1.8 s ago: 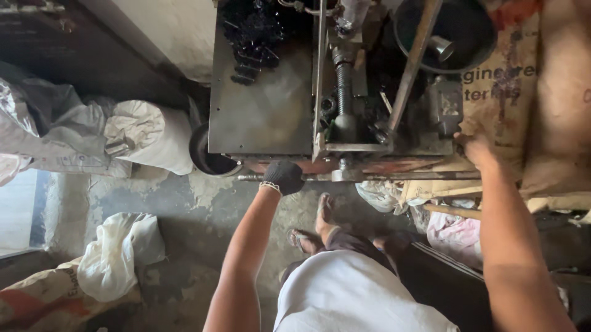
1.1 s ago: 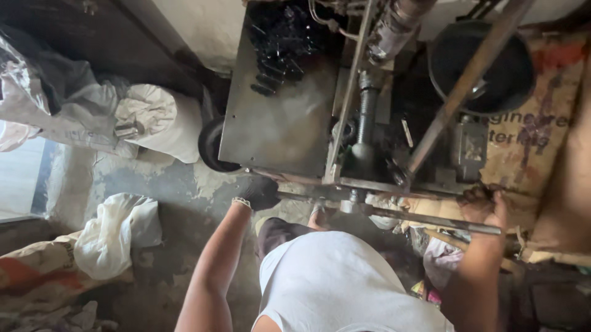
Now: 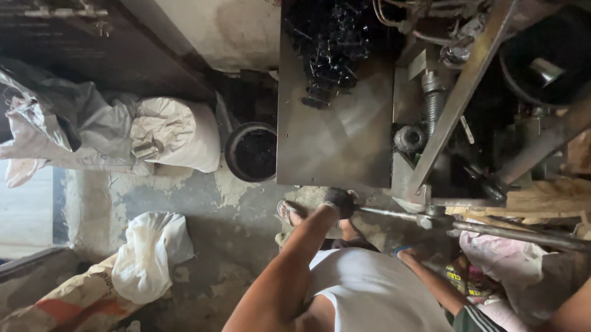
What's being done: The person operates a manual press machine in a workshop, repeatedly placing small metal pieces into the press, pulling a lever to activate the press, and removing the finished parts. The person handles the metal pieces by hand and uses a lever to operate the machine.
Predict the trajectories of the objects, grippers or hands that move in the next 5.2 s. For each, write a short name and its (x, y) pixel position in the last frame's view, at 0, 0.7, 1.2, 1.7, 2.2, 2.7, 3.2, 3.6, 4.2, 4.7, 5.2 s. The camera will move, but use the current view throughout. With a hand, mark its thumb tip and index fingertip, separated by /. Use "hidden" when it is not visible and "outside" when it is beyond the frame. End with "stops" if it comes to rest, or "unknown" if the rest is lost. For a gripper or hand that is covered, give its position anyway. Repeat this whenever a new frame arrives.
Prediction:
long steel vise handle bar: (448, 223) (458, 223) (462, 233) stops
grooved steel mold half: hidden hidden hidden hidden hidden (375, 103) (340, 146) (362, 131) (364, 152) (314, 150) (312, 149)
steel mold half with round cavities: hidden hidden hidden hidden hidden (370, 116) (346, 148) (364, 137) (364, 159) (346, 147) (346, 147)
black molded plastic ring cluster: hidden hidden hidden hidden hidden hidden hidden hidden hidden (348, 145) (353, 121)
left hand: (354, 213)/(351, 207) (324, 182)/(328, 174) (330, 190)/(335, 181) (403, 115)/(400, 100) (423, 61)/(404, 43) (366, 119)/(356, 91) (352, 163)/(337, 123) (373, 152)/(364, 112) (366, 168)/(382, 125) (323, 170)/(309, 124) (321, 173)/(299, 127)
right hand: (526, 227)/(505, 223) (366, 207)/(374, 203) outside/(589, 229) (532, 97)/(528, 93) (445, 77)/(442, 75) (453, 154)/(456, 146) (441, 167)/(446, 163) (441, 165)/(446, 163) (442, 164)/(447, 162) (370, 155)/(375, 149) (364, 123)/(367, 119)

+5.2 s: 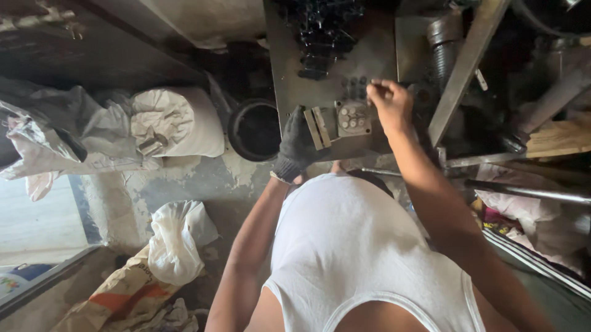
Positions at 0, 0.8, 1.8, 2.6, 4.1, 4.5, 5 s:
long steel vise handle bar: (473, 184) (473, 184) (473, 184) (473, 184) (421, 173) (479, 164) (519, 166)
grooved steel mold half: (317, 128) (322, 128) (342, 119) (419, 12) hidden hidden hidden
steel mold half with round cavities: (353, 118) (354, 119) (351, 126) (424, 20) hidden hidden hidden
left hand: (330, 151)/(298, 107) (332, 150)/(302, 108) (351, 138)/(334, 111) (405, 30)/(392, 3) (328, 139)/(328, 126) (326, 141)/(326, 130) (329, 143)/(328, 131)
right hand: (369, 88)/(371, 83) (376, 132)/(360, 103) (435, 140)/(439, 125) (471, 117)/(478, 113) (471, 170)/(492, 157) (488, 175)/(464, 169) outside

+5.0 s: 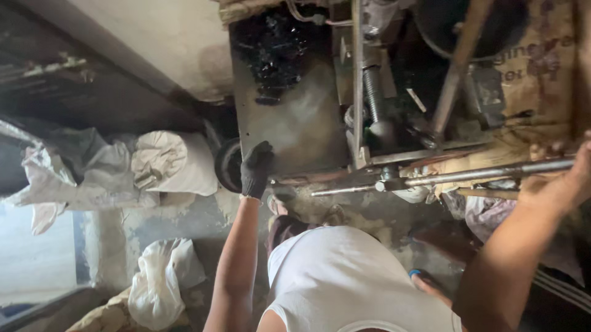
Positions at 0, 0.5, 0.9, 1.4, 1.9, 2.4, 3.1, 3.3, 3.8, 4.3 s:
long steel vise handle bar: (443, 178) (409, 179) (400, 171) stops
black molded plastic ring cluster: hidden hidden hidden hidden (322, 124) (311, 124) (298, 129) (303, 121) (282, 129) (253, 138)
bunch of black plastic ring clusters: hidden hidden hidden (267, 80) (270, 109) (260, 121) (268, 120) (267, 121) (252, 129) (240, 145)
left hand: (269, 157)/(268, 146) (263, 151)/(257, 137) (267, 81)/(238, 52) (273, 92)/(268, 68) (271, 113)/(270, 104) (251, 122)/(249, 108) (265, 127)/(256, 105) (256, 130)/(243, 113) (261, 132)/(251, 119) (242, 154)/(233, 137)
right hand: (582, 152)/(579, 148) (497, 139)/(509, 136) (279, 66)/(266, 35) (300, 91)/(293, 75) (319, 128)/(321, 124) (302, 129)/(309, 125) (295, 139)/(301, 128) (294, 132)/(308, 110) (278, 134)/(286, 124) (250, 145)/(252, 146)

